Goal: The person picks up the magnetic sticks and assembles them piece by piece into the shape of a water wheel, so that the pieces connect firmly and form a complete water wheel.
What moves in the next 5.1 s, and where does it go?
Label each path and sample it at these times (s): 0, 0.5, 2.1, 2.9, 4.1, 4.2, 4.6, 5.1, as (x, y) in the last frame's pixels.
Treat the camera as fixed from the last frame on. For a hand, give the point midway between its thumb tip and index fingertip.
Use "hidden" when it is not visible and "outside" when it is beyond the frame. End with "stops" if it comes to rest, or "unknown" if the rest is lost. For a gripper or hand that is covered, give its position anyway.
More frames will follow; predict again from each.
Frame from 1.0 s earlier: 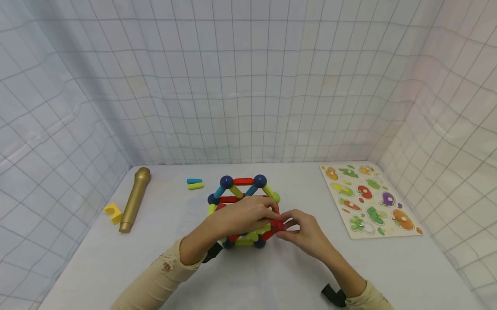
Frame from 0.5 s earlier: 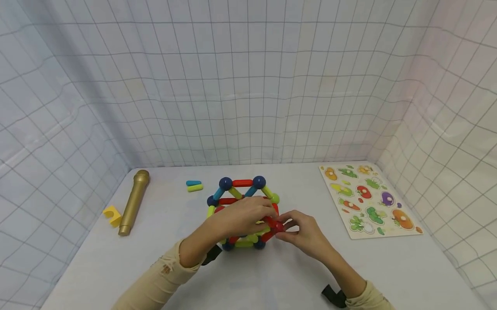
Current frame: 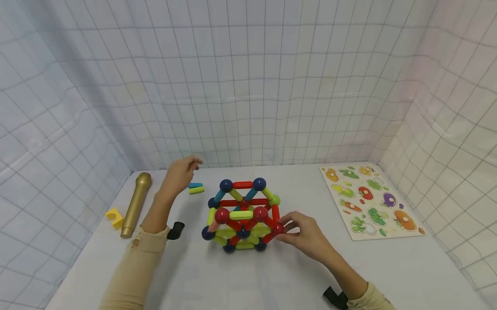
lime green magnetic stick: (196, 190) (198, 191) (224, 201) stops
blue magnetic stick: (196, 185) (196, 185) (196, 185) (199, 185) (259, 194) stops
left hand: (196, 168) (192, 192) (219, 198) (192, 185) (251, 189) (253, 192) (250, 200) (241, 185)

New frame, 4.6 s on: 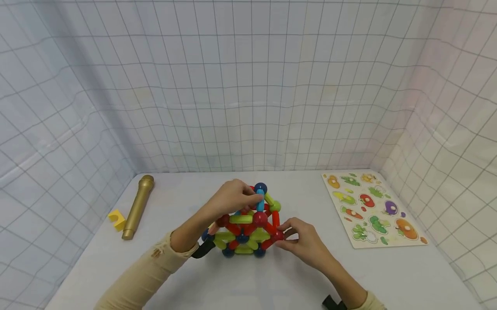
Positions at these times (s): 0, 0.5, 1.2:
left hand: (252, 204) (242, 189) (217, 193)
right hand: (269, 237) (270, 234) (260, 190)

